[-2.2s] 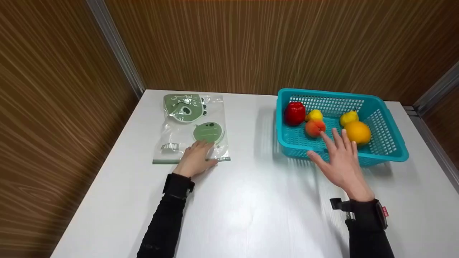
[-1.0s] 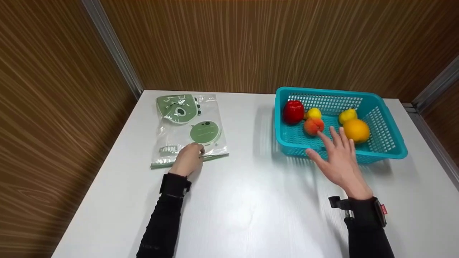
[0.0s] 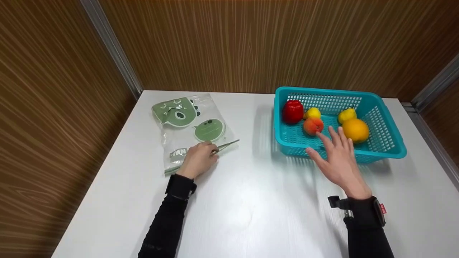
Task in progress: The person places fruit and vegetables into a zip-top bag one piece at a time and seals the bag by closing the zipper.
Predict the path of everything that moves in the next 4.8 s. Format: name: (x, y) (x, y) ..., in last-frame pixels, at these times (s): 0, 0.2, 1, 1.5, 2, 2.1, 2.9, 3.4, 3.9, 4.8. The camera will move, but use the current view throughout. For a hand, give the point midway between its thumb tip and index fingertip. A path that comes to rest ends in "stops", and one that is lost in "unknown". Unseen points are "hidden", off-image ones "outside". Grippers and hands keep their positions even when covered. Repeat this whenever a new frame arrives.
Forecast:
clear zip-top bag with green print: (194, 131) (194, 130) (196, 130) (198, 130) (204, 130) (207, 130) (222, 130) (235, 128) (225, 135) (217, 138)
left hand: (221, 152) (219, 148) (223, 140) (226, 135) (233, 138) (236, 140) (245, 150) (240, 150) (247, 157) (249, 144)

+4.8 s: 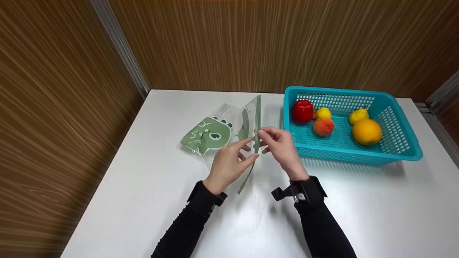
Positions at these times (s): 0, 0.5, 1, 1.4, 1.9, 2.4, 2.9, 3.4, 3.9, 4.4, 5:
clear zip-top bag with green print: (226, 139) (225, 139) (224, 139) (224, 139) (223, 137) (224, 135) (224, 131) (221, 129) (206, 127) (210, 134) (209, 134)
left hand: (259, 145) (259, 146) (259, 147) (259, 146) (252, 145) (250, 150) (248, 149) (224, 132) (202, 124) (215, 131) (220, 131)
right hand: (261, 131) (261, 131) (260, 132) (259, 132) (259, 131) (261, 131) (258, 135) (267, 132) (259, 140) (255, 146) (252, 145)

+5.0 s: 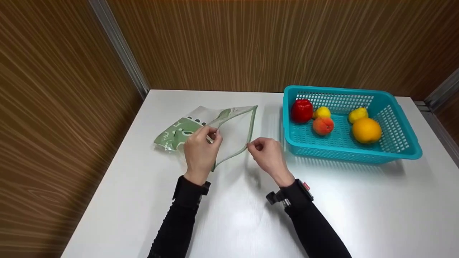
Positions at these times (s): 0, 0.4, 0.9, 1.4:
right hand: (252, 145) (259, 140) (283, 138) (317, 110)

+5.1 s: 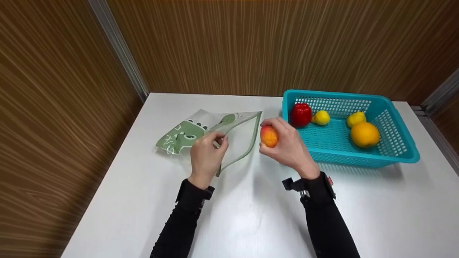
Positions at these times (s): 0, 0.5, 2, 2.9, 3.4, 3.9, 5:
clear zip-top bag with green print: (212, 138) (215, 140) (223, 144) (227, 146) (225, 144) (222, 142) (220, 141)
red-orange peach: (270, 136) (263, 142) (250, 152) hidden hidden (234, 143) (234, 143)
left hand: (230, 135) (234, 138) (249, 147) (250, 149) (246, 144) (237, 139) (235, 138)
right hand: (265, 134) (259, 140) (246, 149) (245, 150) (247, 148) (255, 152) (307, 131)

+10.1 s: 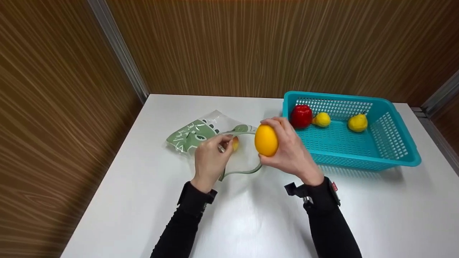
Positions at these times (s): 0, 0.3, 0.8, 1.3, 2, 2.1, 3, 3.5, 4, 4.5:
large orange: (269, 140) (264, 143) (258, 148) (260, 148) (249, 151) (248, 150) (242, 153) stops
left hand: (235, 139) (236, 140) (238, 140) (237, 139) (240, 141) stops
right hand: (265, 138) (260, 141) (255, 146) (256, 147) (248, 148) (246, 147) (241, 147) (241, 148) (242, 147) (250, 158)

